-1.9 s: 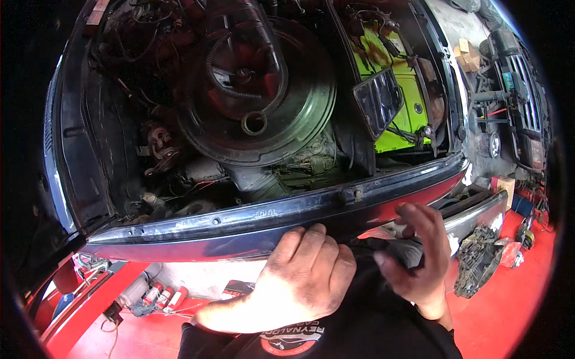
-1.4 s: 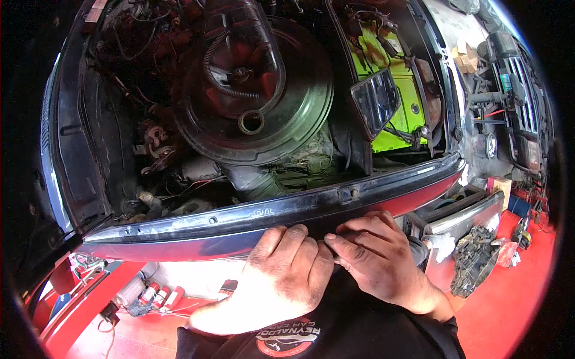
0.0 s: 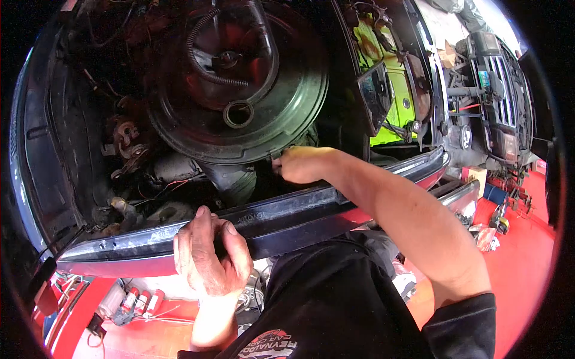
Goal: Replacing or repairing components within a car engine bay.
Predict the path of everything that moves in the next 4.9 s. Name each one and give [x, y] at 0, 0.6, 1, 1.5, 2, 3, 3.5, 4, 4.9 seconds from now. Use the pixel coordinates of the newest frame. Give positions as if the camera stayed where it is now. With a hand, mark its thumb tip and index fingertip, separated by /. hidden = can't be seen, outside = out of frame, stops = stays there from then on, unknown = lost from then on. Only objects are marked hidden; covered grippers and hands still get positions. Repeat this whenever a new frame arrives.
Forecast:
small strip of black electrical tape: [276, 165] [283, 183] [458, 178] [452, 162] [449, 157] [348, 223] [385, 193] [415, 199] [399, 201]
left hand: [219, 222]/[197, 204] [215, 220]/[190, 202] [203, 223]/[180, 202] [191, 221]/[179, 199] [206, 215]/[196, 197] [225, 212]/[214, 193] [215, 214]/[208, 197] [194, 218]/[189, 201] [211, 215]/[202, 201]
right hand: [281, 171]/[282, 173] [301, 183]/[303, 180] [458, 188]/[458, 166] [452, 170]/[453, 155] [448, 163]/[452, 152] [335, 226]/[352, 214] [358, 200]/[382, 182] [382, 218]/[418, 194] [374, 214]/[413, 184]

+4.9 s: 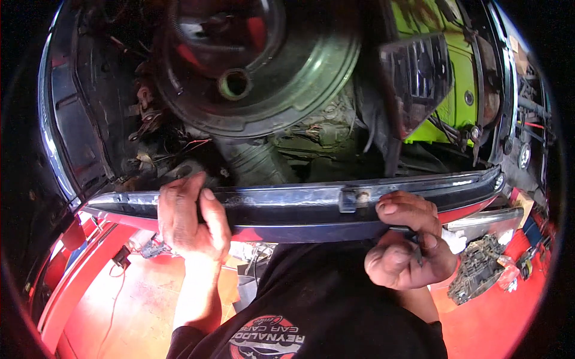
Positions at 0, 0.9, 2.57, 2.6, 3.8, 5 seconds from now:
small strip of black electrical tape: [411, 241] hidden [194, 132] [195, 132] [201, 135] hidden
left hand: [203, 189]/[198, 173] [223, 255]/[206, 217] [109, 223]/[110, 227] [109, 225]/[110, 227] [93, 208]/[90, 203] [184, 131]/[189, 122]
right hand: [380, 238]/[432, 232] [317, 259]/[332, 242] [200, 145]/[205, 139] [200, 141]/[203, 135] [193, 139]/[207, 129] [193, 136]/[207, 123]

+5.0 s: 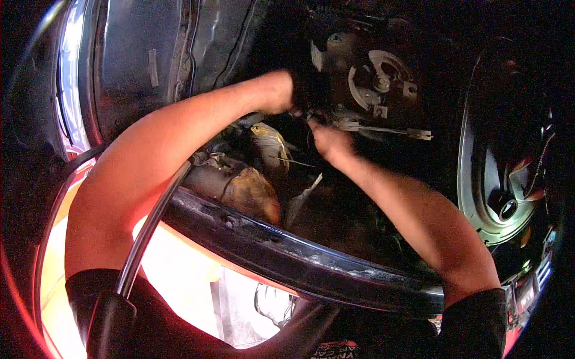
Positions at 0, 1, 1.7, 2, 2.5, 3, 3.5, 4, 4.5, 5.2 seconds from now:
left hand: [299, 112]/[311, 106] [287, 108]/[302, 104] [285, 95]/[288, 92] [306, 107]/[306, 113] [289, 104]/[287, 103] [293, 98]/[293, 104] [286, 101]/[286, 106] [295, 113]/[296, 111] [291, 108]/[294, 103] [293, 101]/[293, 102]
right hand: [300, 123]/[314, 112] [304, 122]/[307, 119] [305, 115]/[313, 107] [312, 119]/[321, 109] [307, 121]/[310, 114] [312, 125]/[312, 120] [301, 127]/[301, 130] [295, 119]/[299, 113] [304, 133]/[309, 124] [301, 133]/[313, 117]

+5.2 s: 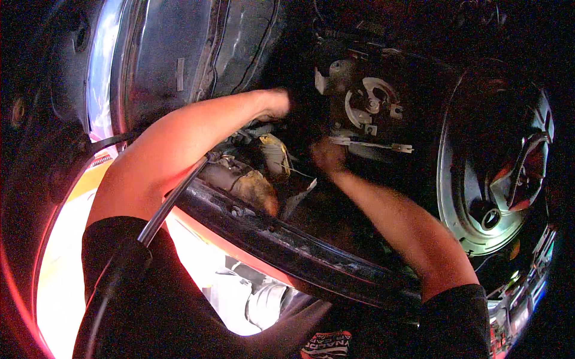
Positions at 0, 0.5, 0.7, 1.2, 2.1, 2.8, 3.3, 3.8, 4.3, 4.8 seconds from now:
left hand: [298, 117]/[299, 118] [297, 124]/[299, 124] [285, 120]/[283, 120] [297, 127]/[300, 124] [306, 121]/[303, 127] [290, 100]/[293, 93] [302, 117]/[303, 127] [293, 105]/[293, 102] [298, 115]/[296, 127] [303, 125]/[298, 135]
right hand: [304, 148]/[316, 134] [294, 134]/[306, 123] [297, 134]/[308, 126] [298, 134]/[305, 126] [304, 137]/[310, 127] [303, 138]/[309, 128] [304, 138]/[309, 128] [305, 140]/[310, 130] [304, 138]/[308, 127] [303, 136]/[308, 125]

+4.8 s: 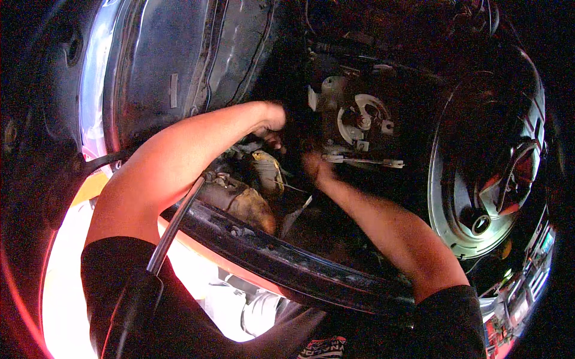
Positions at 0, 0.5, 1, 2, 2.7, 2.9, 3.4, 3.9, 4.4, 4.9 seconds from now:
left hand: [293, 138]/[289, 148] [281, 138]/[281, 135] [290, 130]/[288, 132] [276, 116]/[280, 118] [288, 140]/[287, 147] [282, 143]/[279, 145] [277, 131]/[275, 134] [287, 140]/[285, 146] [273, 145]/[277, 142] [278, 131]/[285, 128]

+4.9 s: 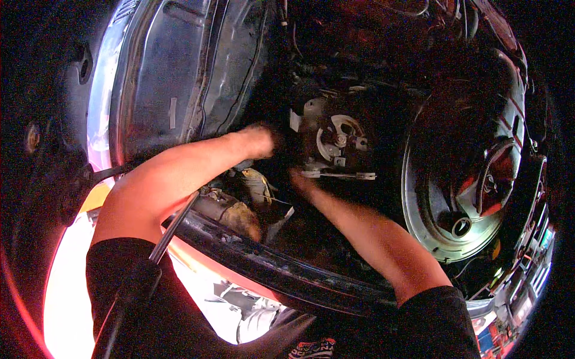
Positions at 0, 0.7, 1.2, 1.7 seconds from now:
left hand: [268, 150]/[275, 147] [268, 132]/[267, 134] [288, 151]/[287, 153] [271, 158]/[273, 158]
right hand: [274, 165]/[278, 155] [282, 164]/[287, 155] [279, 166]/[283, 155] [288, 163]/[289, 160]

